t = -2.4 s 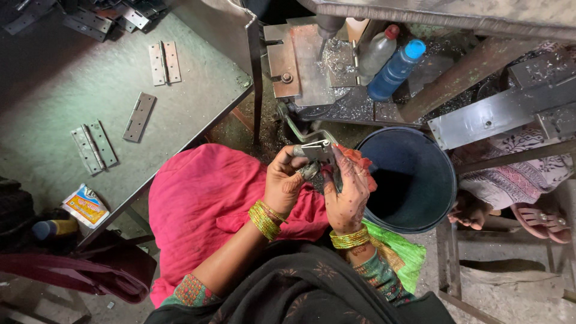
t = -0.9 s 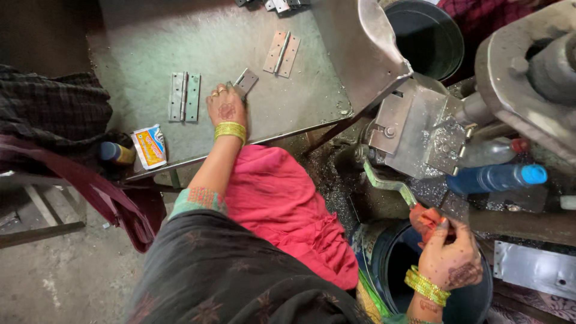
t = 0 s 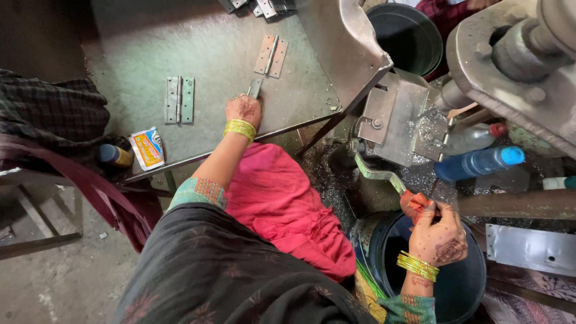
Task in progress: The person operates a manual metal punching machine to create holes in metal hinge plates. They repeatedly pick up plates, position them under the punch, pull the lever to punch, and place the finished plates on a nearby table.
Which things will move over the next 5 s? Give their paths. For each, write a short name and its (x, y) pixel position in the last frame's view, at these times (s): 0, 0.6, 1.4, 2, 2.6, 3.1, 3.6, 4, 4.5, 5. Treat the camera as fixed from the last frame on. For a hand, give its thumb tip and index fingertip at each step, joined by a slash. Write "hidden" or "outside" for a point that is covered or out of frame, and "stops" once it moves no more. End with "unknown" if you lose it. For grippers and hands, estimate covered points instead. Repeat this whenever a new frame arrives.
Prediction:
steel hinge: (253, 92) (266, 82) (342, 203) (331, 200) (384, 161) (297, 201) (298, 199) (300, 200) (322, 202) (369, 161)
left hand: (252, 100)/(251, 105) (262, 103)/(260, 94) (337, 190)/(339, 181) (322, 197)/(326, 184) (307, 187)/(314, 182) (296, 197)/(301, 192) (289, 194)/(295, 191) (290, 194)/(295, 190) (307, 217)/(329, 206) (357, 163)/(361, 159)
right hand: (431, 203)/(434, 207) (417, 204)/(427, 201) (345, 212)/(344, 193) (333, 213)/(335, 191) (373, 168)/(382, 163) (303, 217)/(317, 196) (308, 216)/(315, 203) (316, 214)/(320, 203) (322, 215)/(327, 204) (402, 212)/(419, 205)

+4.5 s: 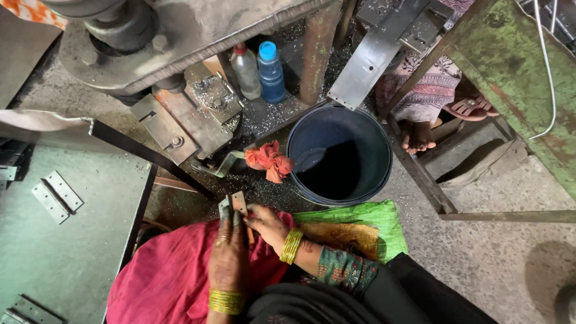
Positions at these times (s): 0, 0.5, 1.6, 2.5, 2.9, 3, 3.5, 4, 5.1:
machine lever with orange cloth grip: (250, 157) (251, 156) (274, 163) (276, 174) (276, 175) (276, 176) (255, 162) (257, 160) (275, 172)
steel hinge: (236, 212) (211, 156) (195, 117) (183, 106) (178, 104) (181, 102) (220, 140) (209, 117) (197, 126)
left hand: (232, 239)/(232, 214) (212, 167)/(213, 160) (216, 129)/(204, 123) (205, 126)/(203, 120) (192, 116)/(182, 99) (194, 118)/(185, 103) (215, 165)/(212, 145) (222, 132)/(212, 122) (220, 140)/(210, 132)
right hand: (244, 221)/(238, 210) (261, 162)/(264, 143) (293, 183)/(291, 168) (289, 190)/(291, 170) (292, 189)/(293, 172) (285, 188)/(286, 167) (264, 166)/(267, 162) (270, 162)/(269, 155) (289, 188)/(289, 171)

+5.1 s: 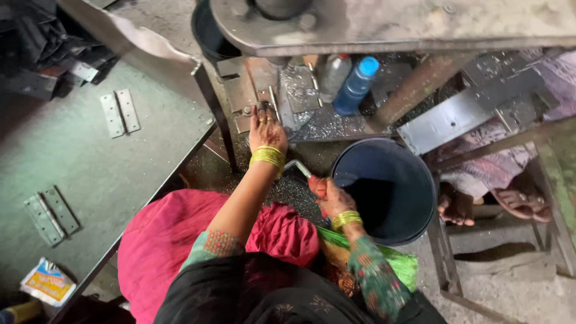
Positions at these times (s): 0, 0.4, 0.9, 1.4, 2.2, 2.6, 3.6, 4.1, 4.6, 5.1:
machine lever with orange cloth grip: (311, 179) (310, 180) (314, 177) (314, 179) (306, 148) (311, 157) (312, 158) (310, 160) (315, 173) (315, 170)
steel hinge: (273, 106) (267, 95) (264, 82) (259, 72) stops
coppery steel hinge: (120, 112) (120, 112) (120, 112) (120, 112) (138, 126) (150, 154) (275, 115) (279, 114) (275, 103) (274, 98)
left hand: (278, 127)/(272, 115) (277, 116)/(268, 106) (272, 107)/(267, 91) (270, 95)/(264, 82) (155, 145)/(142, 142) (162, 162)/(139, 160) (279, 136)/(273, 112) (292, 130)/(275, 115) (279, 121)/(272, 112) (275, 119)/(270, 115)
right hand: (317, 200)/(324, 184) (318, 197)/(326, 179) (316, 199)/(324, 180) (317, 200)/(325, 180) (307, 144)/(318, 142) (311, 156)/(321, 155) (316, 167)/(325, 154) (319, 183)/(329, 161) (322, 198)/(331, 181) (325, 195)/(332, 181)

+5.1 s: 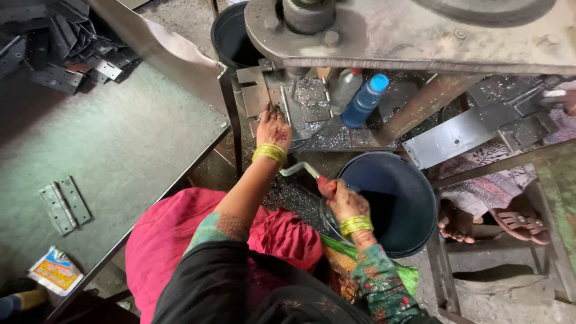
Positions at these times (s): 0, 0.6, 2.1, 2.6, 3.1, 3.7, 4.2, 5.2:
machine lever with orange cloth grip: (320, 179) (316, 188) (320, 173) (318, 187) (319, 189) (322, 182) (322, 180) (324, 157)
coppery steel hinge: (285, 106) (282, 94) (288, 124) (289, 114) (287, 114) (284, 101) (279, 86) (280, 82)
greenish steel hinge: (65, 205) (65, 205) (65, 205) (65, 205) (65, 205) (65, 205) (65, 205) (89, 180)
left hand: (284, 126)/(280, 122) (286, 112)/(280, 102) (289, 134)/(285, 122) (289, 129)/(285, 119) (291, 139)/(289, 132) (285, 121)/(281, 114) (282, 108)/(278, 98) (131, 182)/(107, 186)
right hand: (328, 204)/(336, 190) (324, 203)/(332, 191) (328, 193)/(334, 178) (322, 206)/(332, 192) (323, 204)/(332, 189) (327, 206)/(335, 190) (332, 207)/(338, 193) (329, 160)/(338, 151)

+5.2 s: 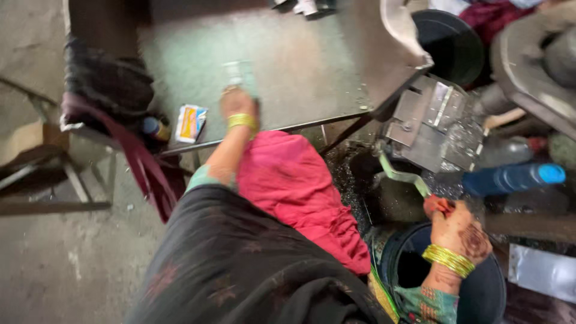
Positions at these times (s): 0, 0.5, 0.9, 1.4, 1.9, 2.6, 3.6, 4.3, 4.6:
machine lever with orange cloth grip: (429, 200) (432, 204) (431, 204) (429, 201) (412, 192) (430, 204) (399, 218) (396, 218) (394, 218)
greenish steel hinge: (239, 81) (298, 93) (305, 99) (314, 113) (358, 128) (433, 154) (438, 129) (444, 117) (446, 116)
left hand: (258, 102)/(240, 93) (357, 71)/(362, 62) (304, 116)/(314, 97) (290, 118)/(297, 104) unknown
right hand: (434, 206)/(448, 205) (438, 216)/(453, 213) (437, 217)/(453, 214) (429, 208)/(432, 217) (415, 199)/(418, 200) (429, 206)/(443, 211) (393, 238)/(408, 234) (386, 238)/(405, 232) (389, 237)/(410, 231)

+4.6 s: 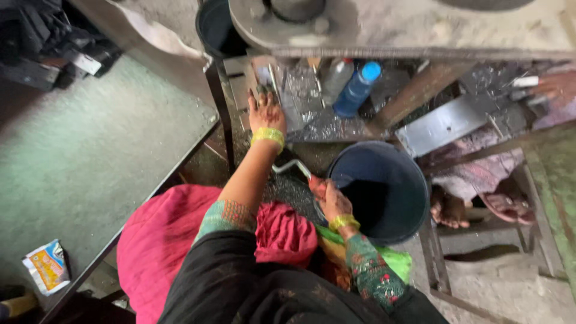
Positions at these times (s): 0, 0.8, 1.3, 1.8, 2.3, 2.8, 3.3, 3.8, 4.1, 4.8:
machine lever with orange cloth grip: (311, 178) (311, 181) (311, 179) (308, 182) (298, 156) (312, 152) (311, 157) (312, 159) (312, 178) (318, 166)
greenish steel hinge: (270, 83) (270, 78) (267, 77) (266, 81) (276, 126) (285, 124) (282, 117) (278, 102) (279, 101) (273, 87)
left hand: (278, 109)/(275, 105) (276, 106)/(273, 98) (271, 93)/(267, 80) (265, 89)/(263, 82) (264, 143)/(261, 128) (282, 125)/(283, 108) (292, 130)/(275, 105) (284, 112)/(274, 97) (289, 117)/(276, 104) (285, 104)/(276, 98)
right hand: (319, 196)/(329, 178) (316, 198)/(324, 182) (318, 201)/(326, 180) (315, 196)/(318, 186) (299, 161)/(304, 162) (317, 160)/(318, 160) (322, 171)/(328, 154) (324, 180)/(331, 164) (319, 198)/(326, 180) (324, 190)/(331, 173)

